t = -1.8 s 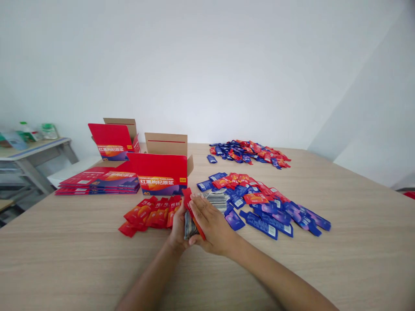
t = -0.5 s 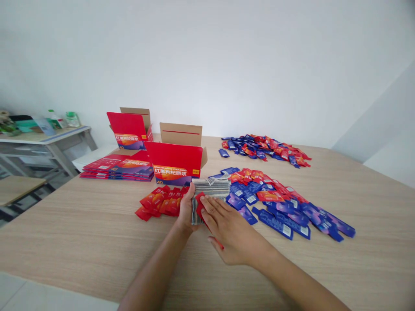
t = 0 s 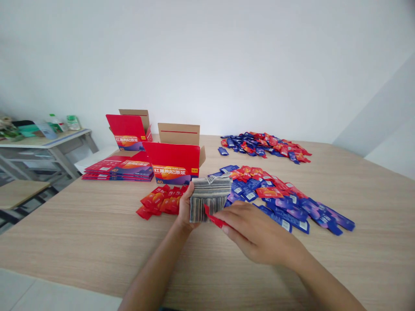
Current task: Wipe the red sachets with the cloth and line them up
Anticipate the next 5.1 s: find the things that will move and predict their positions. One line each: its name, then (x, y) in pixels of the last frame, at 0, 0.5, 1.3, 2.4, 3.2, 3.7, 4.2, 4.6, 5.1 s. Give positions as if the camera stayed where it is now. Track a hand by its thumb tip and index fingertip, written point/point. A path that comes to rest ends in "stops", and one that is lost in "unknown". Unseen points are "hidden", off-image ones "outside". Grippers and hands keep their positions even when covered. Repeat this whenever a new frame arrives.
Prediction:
grey striped cloth: (209, 198) (202, 206) (199, 195) (212, 215) (198, 201) (208, 206) (205, 193) (211, 211) (208, 199)
red sachet: (217, 219) (215, 192) (207, 214) (215, 189) (210, 192) (209, 190) (202, 199) (207, 194) (203, 201)
left hand: (194, 182)/(210, 182) (194, 184)/(211, 186) (187, 183)/(208, 182) (207, 190)/(223, 189) (189, 182)/(209, 180) (198, 185)/(216, 184) (186, 184)/(203, 186) (198, 187)/(213, 189) (183, 188)/(207, 192)
right hand: (223, 227)/(212, 220) (217, 199)/(214, 191) (207, 231)/(200, 199) (215, 197)/(208, 184) (205, 210)/(203, 190) (210, 219)/(211, 185) (210, 223)/(203, 196) (212, 211)/(207, 190) (206, 220)/(203, 195)

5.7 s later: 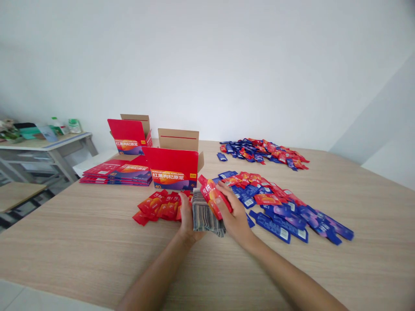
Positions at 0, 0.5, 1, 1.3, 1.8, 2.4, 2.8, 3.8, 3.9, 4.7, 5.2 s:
grey striped cloth: (206, 215) (208, 217) (194, 200) (177, 186) (191, 193) (201, 203) (208, 210) (208, 225) (202, 222) (198, 212) (197, 201)
red sachet: (214, 196) (213, 204) (212, 216) (227, 198) (208, 213) hidden hidden hidden hidden hidden hidden
red sachet: (267, 200) (267, 200) (267, 200) (267, 200) (267, 200) (260, 199) (252, 200) (210, 205) (209, 209) (206, 219) (200, 223)
left hand: (185, 191)/(214, 187) (189, 191)/(218, 190) (171, 187)/(200, 181) (153, 184)/(170, 173) (164, 184)/(186, 176) (177, 185)/(202, 184) (188, 187)/(210, 194) (201, 194)/(219, 193) (199, 193)/(218, 192) (194, 190)/(215, 190) (190, 189)/(210, 191)
right hand: (220, 199)/(216, 186) (216, 204)/(208, 189) (215, 231)/(201, 205) (222, 202)/(215, 186) (198, 222)/(198, 205) (255, 200)/(254, 193) (260, 196)/(259, 193) (205, 217)/(210, 189) (203, 223)/(209, 191) (204, 248)/(198, 203) (199, 249)/(195, 210)

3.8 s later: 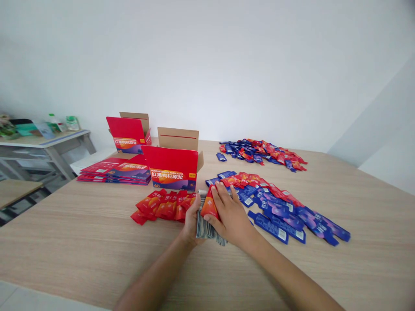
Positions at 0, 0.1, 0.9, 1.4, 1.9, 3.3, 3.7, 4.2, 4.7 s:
grey striped cloth: (206, 225) (201, 221) (197, 212) (196, 201) (199, 217) (207, 220) (198, 209) (207, 218) (209, 201)
red sachet: (209, 205) (208, 208) (205, 219) (199, 222) (207, 215) (211, 193) (197, 202) (198, 202) (197, 219)
left hand: (200, 194)/(218, 193) (198, 193)/(217, 192) (193, 190)/(214, 190) (189, 188)/(209, 190) (198, 190)/(216, 191) (200, 194)/(219, 194) (188, 190)/(208, 189) (196, 194)/(212, 196) (180, 189)/(208, 191)
right hand: (203, 217)/(209, 188) (202, 223)/(208, 190) (202, 247)/(197, 202) (197, 249)/(194, 210) (207, 232)/(203, 200) (212, 205)/(210, 189) (200, 223)/(204, 200) (205, 220)/(202, 199) (199, 233)/(194, 218)

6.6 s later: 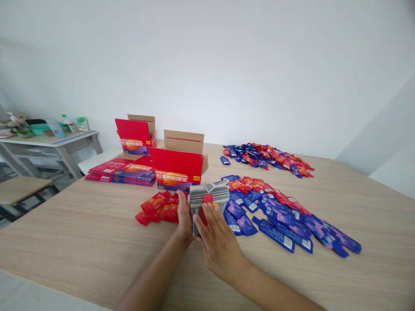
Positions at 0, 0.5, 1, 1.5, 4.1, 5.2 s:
grey striped cloth: (206, 199) (203, 205) (202, 207) (203, 211) (207, 200) (207, 221)
red sachet: (206, 209) (208, 211) (211, 211) (225, 212) (218, 209) (221, 211)
left hand: (182, 189)/(210, 190) (184, 190)/(214, 188) (182, 188)/(211, 186) (193, 189)/(210, 186) (207, 199)/(215, 206) (201, 195)/(219, 195)
right hand: (206, 239)/(193, 217) (211, 229)/(204, 204) (213, 230)/(208, 203) (231, 204)/(223, 188) (217, 215)/(213, 213) (221, 203)/(225, 191)

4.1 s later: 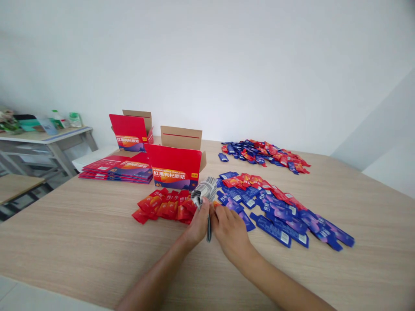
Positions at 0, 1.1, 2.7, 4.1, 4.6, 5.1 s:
grey striped cloth: (205, 197) (205, 218) (201, 222) (208, 215) (217, 225) (227, 236)
red sachet: (216, 206) (219, 209) (213, 225) (217, 215) (228, 204) (228, 199)
left hand: (205, 196)/(213, 204) (199, 192)/(217, 192) (196, 188)/(212, 190) (205, 194)/(223, 197) unknown
right hand: (215, 212)/(211, 210) (220, 200)/(223, 188) (212, 244)/(201, 206) (215, 208)/(208, 200) (228, 195)/(223, 189) (229, 194)/(223, 187)

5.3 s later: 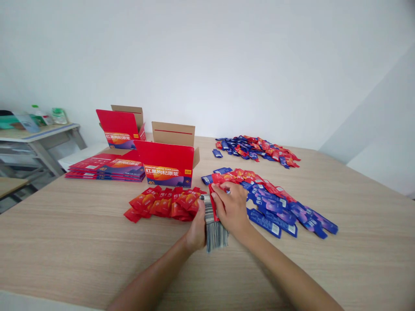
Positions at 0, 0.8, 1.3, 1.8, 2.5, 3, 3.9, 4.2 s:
grey striped cloth: (215, 227) (204, 197) (219, 204) (197, 194) (171, 182) (166, 182) (155, 180) (154, 180)
red sachet: (215, 199) (189, 197) (194, 195) (178, 214) (206, 192) (197, 195) (186, 198) (180, 204)
left hand: (203, 197)/(222, 196) (171, 193)/(197, 196) (182, 194)/(207, 192) unknown
right hand: (215, 195)/(211, 187) (205, 222)/(191, 204) (201, 218)/(197, 196) (204, 234)/(185, 219) (207, 198)/(211, 185) (188, 202)/(180, 189) (184, 198)/(183, 188) (176, 206)/(176, 198)

